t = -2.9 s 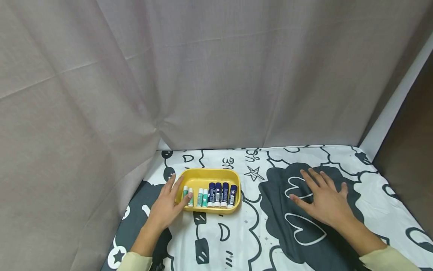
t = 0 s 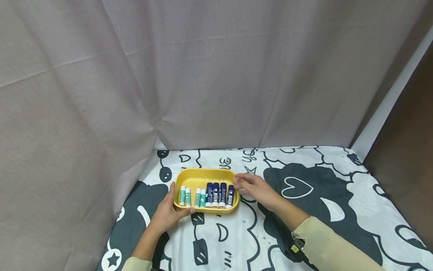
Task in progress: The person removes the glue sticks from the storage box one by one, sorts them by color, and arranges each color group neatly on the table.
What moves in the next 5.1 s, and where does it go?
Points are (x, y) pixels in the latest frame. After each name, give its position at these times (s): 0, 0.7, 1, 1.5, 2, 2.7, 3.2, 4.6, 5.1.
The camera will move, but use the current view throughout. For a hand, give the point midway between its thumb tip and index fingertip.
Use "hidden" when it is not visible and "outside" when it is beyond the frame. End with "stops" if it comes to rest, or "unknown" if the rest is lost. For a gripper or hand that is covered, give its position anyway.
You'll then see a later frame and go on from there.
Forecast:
blue glue stick: (223, 195) (223, 195) (223, 195) (223, 195) (215, 195) (210, 196) (211, 195) (227, 188) (236, 189)
right hand: (241, 177) (233, 179) (230, 178) (225, 183) (222, 188) (219, 194) (218, 193) (234, 183) (242, 183)

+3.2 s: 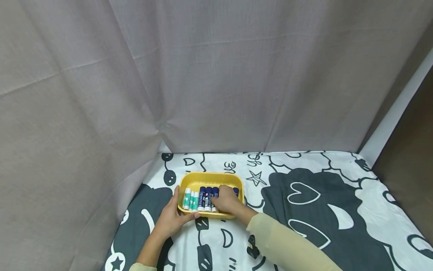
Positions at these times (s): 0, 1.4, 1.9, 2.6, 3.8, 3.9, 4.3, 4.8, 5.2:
blue glue stick: (215, 199) (234, 194) (244, 195) (265, 202) (273, 208) (273, 208) (272, 208) stops
right hand: (222, 197) (239, 187) (248, 188) (267, 195) (276, 205) (276, 205) (275, 205) (272, 194) (263, 189)

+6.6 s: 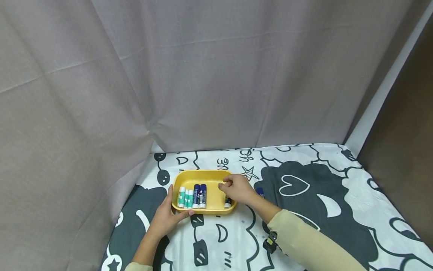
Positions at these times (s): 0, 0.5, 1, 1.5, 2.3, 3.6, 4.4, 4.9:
blue glue stick: (203, 196) (203, 196) (203, 196) (203, 196) (202, 196) (206, 192) (213, 190) (216, 190)
right hand: (228, 182) (220, 186) (217, 187) (212, 191) (209, 192) (211, 189) (218, 186) (221, 186)

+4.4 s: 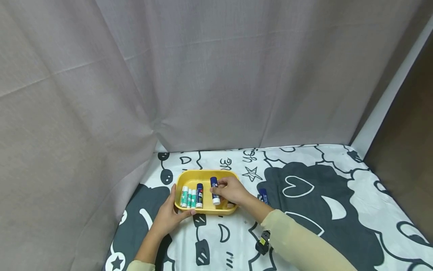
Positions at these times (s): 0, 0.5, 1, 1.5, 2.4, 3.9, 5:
blue glue stick: (215, 190) (218, 190) (223, 189) (230, 190) (240, 191) (267, 197) (277, 201)
right hand: (220, 186) (223, 186) (228, 184) (234, 185) (244, 186) (271, 191) (279, 198)

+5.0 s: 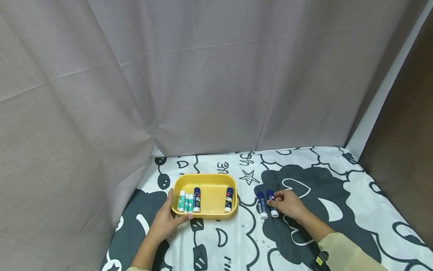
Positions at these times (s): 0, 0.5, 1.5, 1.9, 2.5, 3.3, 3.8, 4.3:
right hand: (277, 200) (277, 199) (273, 189) (261, 187) (239, 186) (217, 194) (210, 196) (207, 195)

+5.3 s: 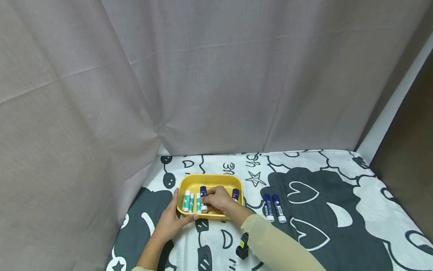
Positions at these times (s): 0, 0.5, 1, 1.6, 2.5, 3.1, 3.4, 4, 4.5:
blue glue stick: (204, 199) (213, 196) (218, 194) (225, 192) (239, 192) (250, 193) (255, 195) (272, 199) (285, 203)
right hand: (209, 197) (219, 192) (225, 191) (232, 188) (245, 188) (256, 189) (262, 191) (278, 194) (292, 198)

